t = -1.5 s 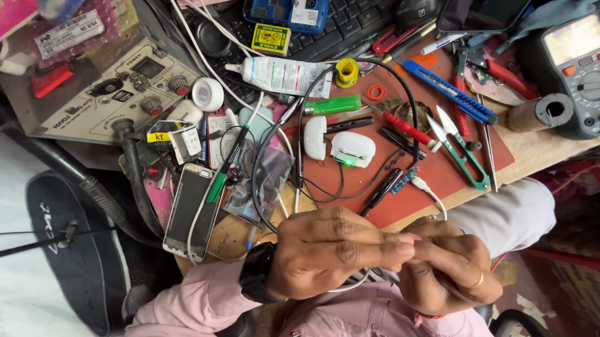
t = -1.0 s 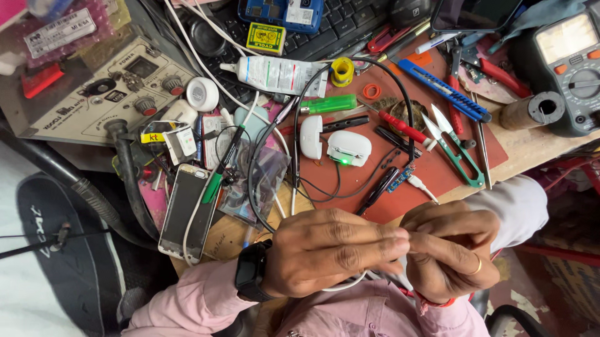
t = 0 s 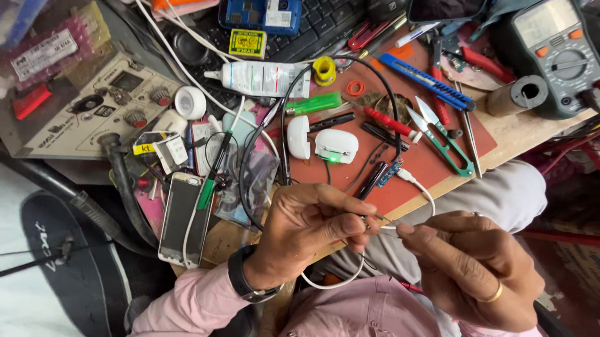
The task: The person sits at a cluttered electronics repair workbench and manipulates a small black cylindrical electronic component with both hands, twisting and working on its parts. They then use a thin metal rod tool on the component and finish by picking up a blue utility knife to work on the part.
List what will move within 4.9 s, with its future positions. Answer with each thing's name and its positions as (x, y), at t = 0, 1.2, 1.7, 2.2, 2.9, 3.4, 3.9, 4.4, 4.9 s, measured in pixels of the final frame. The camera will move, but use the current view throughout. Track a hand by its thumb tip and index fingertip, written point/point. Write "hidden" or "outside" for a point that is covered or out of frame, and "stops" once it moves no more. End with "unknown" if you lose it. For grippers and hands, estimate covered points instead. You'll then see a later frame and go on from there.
small black cylindrical component: (364, 223) (379, 244) (387, 262) (386, 261) hidden hidden (385, 263) hidden hidden
thin metal rod tool: (388, 221) (404, 235) hidden hidden hidden hidden hidden hidden hidden
left hand: (351, 225)/(364, 211) (380, 250)/(387, 226) (382, 267)/(392, 246) (375, 259)/(390, 244) (383, 267)/(392, 242) (381, 271)/(395, 250) (371, 257)/(391, 247) (383, 273)/(390, 248) (381, 273)/(394, 255)
right hand: (417, 233)/(428, 224) (417, 242)/(422, 237) (405, 252)/(415, 242) (412, 249)/(416, 240) (410, 233)/(415, 230) (414, 253)/(414, 236) (416, 254)/(415, 240) (408, 241)/(415, 234) (414, 253)/(414, 241)

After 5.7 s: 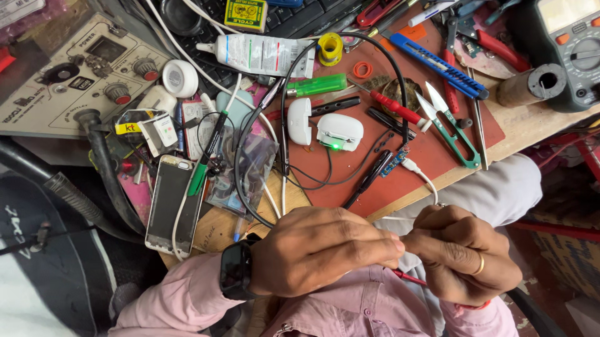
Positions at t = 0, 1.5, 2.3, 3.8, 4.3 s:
left hand: (380, 269)/(395, 249) (384, 262)/(400, 242) (377, 252)/(402, 235) (388, 264)/(400, 240) (386, 264)/(401, 242)
right hand: (417, 244)/(417, 234) (407, 251)/(408, 236) (405, 245)/(408, 230) (418, 255)/(414, 236) (409, 243)/(412, 232)

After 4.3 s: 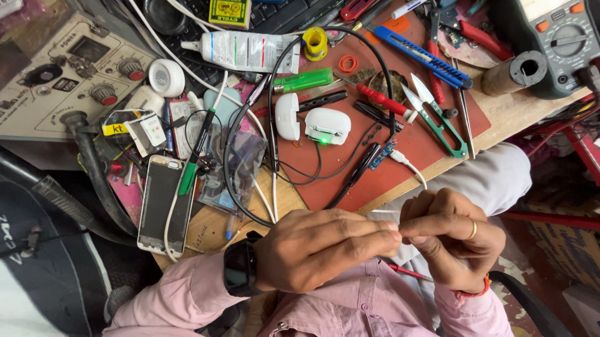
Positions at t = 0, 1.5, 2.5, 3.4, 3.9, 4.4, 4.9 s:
left hand: (378, 256)/(391, 232) (376, 250)/(390, 222) (371, 253)/(385, 223) (368, 250)/(384, 222) (377, 257)/(390, 226) (368, 249)/(380, 221) (370, 253)/(383, 224)
right hand: (400, 234)/(404, 223) (410, 238)/(406, 220) (413, 239)/(400, 219) (399, 223)/(400, 216) (403, 241)/(400, 226) stops

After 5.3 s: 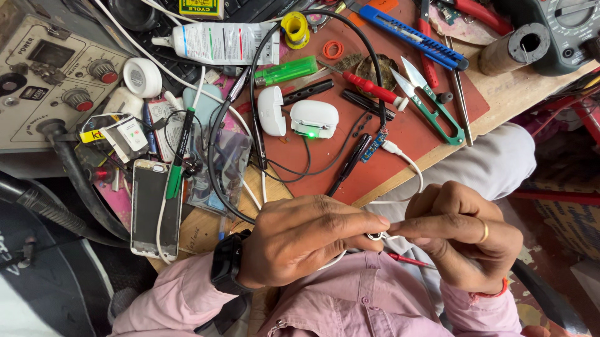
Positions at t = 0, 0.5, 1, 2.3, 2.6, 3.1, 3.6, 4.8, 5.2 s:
small black cylindrical component: (374, 235) (376, 235) (379, 250) hidden hidden hidden hidden (373, 252) (372, 250)
left hand: (362, 248)/(375, 218) (365, 251)/(379, 219) (371, 261)/(385, 231) (378, 253)/(388, 225) (380, 258)/(386, 229) (378, 264)/(388, 234) (385, 257)/(397, 228) (367, 258)/(375, 232) (369, 259)/(377, 236)
right hand: (403, 241)/(405, 220) (402, 236)/(404, 218) (418, 245)/(413, 229) (404, 246)/(398, 227) (409, 245)/(401, 229) (399, 241)/(402, 232) (398, 241)/(401, 226) (384, 238)/(381, 229) (404, 237)/(414, 228)

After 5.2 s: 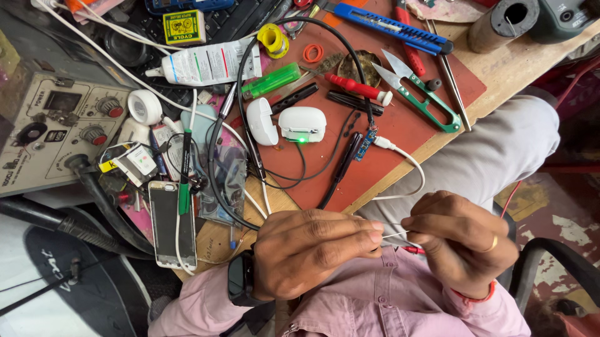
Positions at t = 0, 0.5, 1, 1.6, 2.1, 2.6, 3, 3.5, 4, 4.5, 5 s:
left hand: (374, 258)/(375, 235) (368, 247)/(374, 228) (360, 244)/(372, 224) (363, 244)/(371, 225) (371, 257)/(381, 230) (372, 264)/(384, 233) (374, 260)/(384, 229) (376, 256)/(383, 226) (372, 255)/(379, 225) (375, 256)/(379, 227) (375, 261)/(379, 233)
right hand: (411, 232)/(421, 222) (410, 232)/(431, 210) (403, 230)/(410, 215) (399, 235)/(403, 220) (394, 239)/(396, 221) (398, 247)/(400, 229) (401, 245)/(400, 227) (407, 243)/(406, 228) (406, 238)/(403, 225) (422, 242)/(409, 227) (398, 244)/(404, 235)

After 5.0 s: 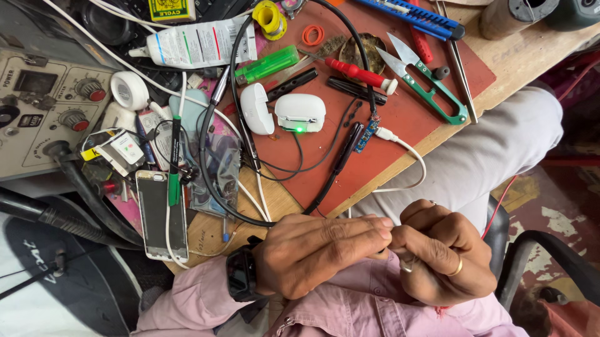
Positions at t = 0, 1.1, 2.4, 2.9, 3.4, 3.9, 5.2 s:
small black cylindrical component: (382, 251) (378, 248) hidden hidden (360, 202) (362, 211) (371, 237)
left hand: (373, 256)/(379, 230) (374, 249)/(379, 225) (348, 160)/(357, 138) (354, 156)/(361, 133) (354, 213)/(363, 193) (361, 218)/(368, 197) (366, 241)/(374, 222)
right hand: (396, 239)/(403, 231) (397, 245)/(394, 227) (349, 222)/(369, 221) (357, 214)/(348, 205) (399, 197)/(405, 191) (396, 203)/(406, 195) (395, 217)/(405, 212)

